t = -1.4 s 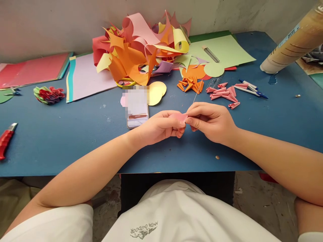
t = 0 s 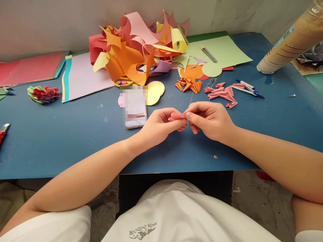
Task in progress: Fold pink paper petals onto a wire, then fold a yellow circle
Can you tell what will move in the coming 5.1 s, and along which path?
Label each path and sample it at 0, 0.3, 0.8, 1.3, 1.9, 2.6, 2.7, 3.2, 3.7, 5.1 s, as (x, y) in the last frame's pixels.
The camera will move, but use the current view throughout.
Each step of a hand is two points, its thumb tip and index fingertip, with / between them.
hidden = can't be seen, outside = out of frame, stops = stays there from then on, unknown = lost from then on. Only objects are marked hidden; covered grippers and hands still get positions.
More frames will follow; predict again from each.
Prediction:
thin metal wire: (190, 104) (191, 102) (198, 99) (192, 102) (194, 100) (187, 102) (187, 101) (185, 104) (188, 103) (191, 101)
left hand: (194, 124)/(184, 126) (191, 126)/(184, 127) (187, 124)/(183, 125) (190, 123)/(185, 123) (191, 122)/(181, 126) (190, 118)/(185, 122) (191, 120)/(183, 125) (188, 125)/(182, 126) (185, 126)/(182, 128) (186, 124)/(178, 129)

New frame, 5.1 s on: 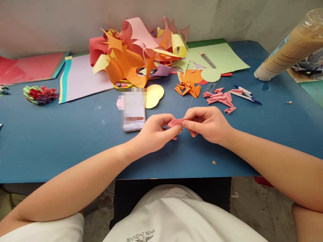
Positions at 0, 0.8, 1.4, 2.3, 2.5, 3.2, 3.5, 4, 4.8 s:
thin metal wire: (190, 106) (193, 107) (190, 106) (195, 107) (196, 108) (196, 107) (197, 106) (196, 108) (198, 105)
left hand: (185, 129)/(176, 133) (184, 127)/(179, 132) (187, 128)/(182, 133) (188, 130)/(180, 130) (187, 130)/(181, 130) (190, 128)/(182, 134) (188, 129)/(182, 137) (191, 131)/(185, 128) (185, 123)/(174, 108)
right hand: (180, 125)/(183, 127) (182, 128)/(189, 126) (183, 131)/(190, 128) (182, 129)/(186, 127) (183, 126)/(185, 128) (183, 130)/(193, 129) (184, 132)/(194, 130) (184, 129)/(197, 127) (181, 121)/(184, 122)

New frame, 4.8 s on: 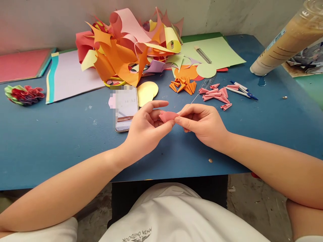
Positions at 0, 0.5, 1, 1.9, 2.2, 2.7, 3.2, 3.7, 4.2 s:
pink paper petal: (169, 117) (171, 118) (171, 118) (171, 123) (170, 121) (170, 124) (172, 119) (175, 121) (172, 124)
thin metal wire: (192, 102) (199, 103) (195, 102) (191, 105) (189, 105) (188, 107) (187, 103) (186, 106) (184, 107)
left hand: (178, 122)/(168, 106) (183, 127)/(172, 111) (183, 130)/(173, 113) (186, 134)/(175, 113) (181, 131)/(172, 111) (181, 133)/(176, 113) (183, 128)/(173, 108) (183, 132)/(178, 107) (180, 133)/(176, 109)
right hand: (174, 120)/(178, 121) (175, 125)/(185, 126) (175, 126)/(185, 125) (174, 126)/(185, 129) (174, 124)/(172, 126) (172, 129)/(180, 130) (175, 123)/(172, 121) (173, 126)/(183, 126) (172, 127)/(175, 128)

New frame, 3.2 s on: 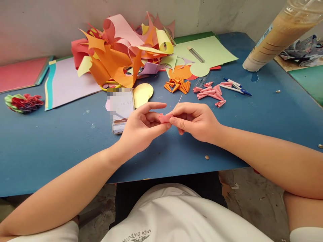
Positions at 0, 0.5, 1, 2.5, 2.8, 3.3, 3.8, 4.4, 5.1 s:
pink paper petal: (165, 118) (168, 120) (166, 124) (174, 120) (174, 120) (173, 116) (172, 117) (170, 116) (170, 119)
thin metal wire: (179, 101) (178, 105) (176, 106) (186, 103) (187, 104) (183, 102) (179, 109) (176, 108) (169, 117)
left hand: (177, 127)/(167, 107) (176, 130)/(171, 107) (174, 132)/(170, 108) (177, 129)/(174, 127) (177, 130)/(177, 125) (176, 128)/(178, 123) (179, 126)/(175, 120) (176, 122)/(175, 121) (179, 127)/(175, 128)
right hand: (168, 121)/(166, 120) (166, 125)/(177, 124) (165, 126)/(170, 127) (169, 128)/(185, 127) (169, 127)/(185, 127) (165, 130)/(181, 122) (167, 130)/(178, 123) (166, 127)/(175, 121) (164, 128)/(175, 122)

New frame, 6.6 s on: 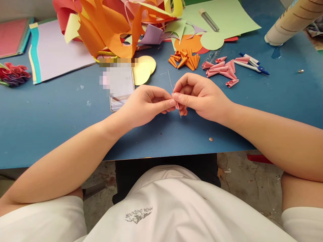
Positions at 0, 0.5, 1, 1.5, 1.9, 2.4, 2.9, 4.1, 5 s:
pink paper petal: (176, 102) (175, 100) (172, 97) (172, 95) (173, 91) (171, 95) (163, 95) hidden hidden
thin metal wire: (174, 93) (172, 87) (169, 87) (169, 88) (172, 90) (173, 96) (180, 83) (174, 102) (174, 102)
smartphone: (122, 87) (122, 87) (122, 87) (122, 87) (122, 87) (122, 87) (122, 87) (120, 92) (108, 82)
yellow paper circle: (142, 73) (142, 73) (142, 73) (142, 73) (142, 73) (142, 73) (142, 73) (142, 73) (133, 74)
left hand: (182, 103)/(177, 109) (187, 101)/(176, 108) (185, 101)/(173, 110) (180, 99)/(170, 107) (180, 97)/(170, 94) (177, 103)/(168, 100) (169, 100)/(158, 97) (145, 86)/(136, 67) (122, 83)/(96, 55)
right hand: (167, 100)/(177, 94) (169, 95)/(176, 93) (169, 109)/(176, 95) (168, 110)/(174, 96) (168, 105)/(179, 88) (171, 93)/(174, 98) (188, 65)/(191, 75) (228, 53)/(233, 54) (140, 85)/(139, 75)

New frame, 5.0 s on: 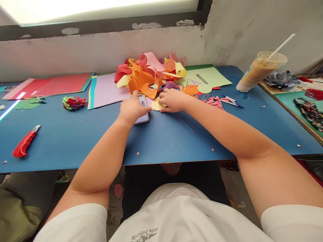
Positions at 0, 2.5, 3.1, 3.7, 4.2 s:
smartphone: (142, 110) (137, 99) (135, 100) (137, 100) (148, 102)
yellow paper circle: (157, 105) (171, 124) stops
stack of pastel paper circles: (168, 99) (168, 99) (143, 106) (146, 103) (157, 101)
left hand: (151, 110)/(137, 95) (144, 98)/(137, 93) (139, 100)/(134, 92) (141, 100)/(135, 93) (156, 108)/(145, 92)
right hand: (161, 111)/(160, 106) (147, 91)/(149, 92) (145, 112)/(138, 101) (145, 108)/(141, 100) (169, 112)/(167, 103)

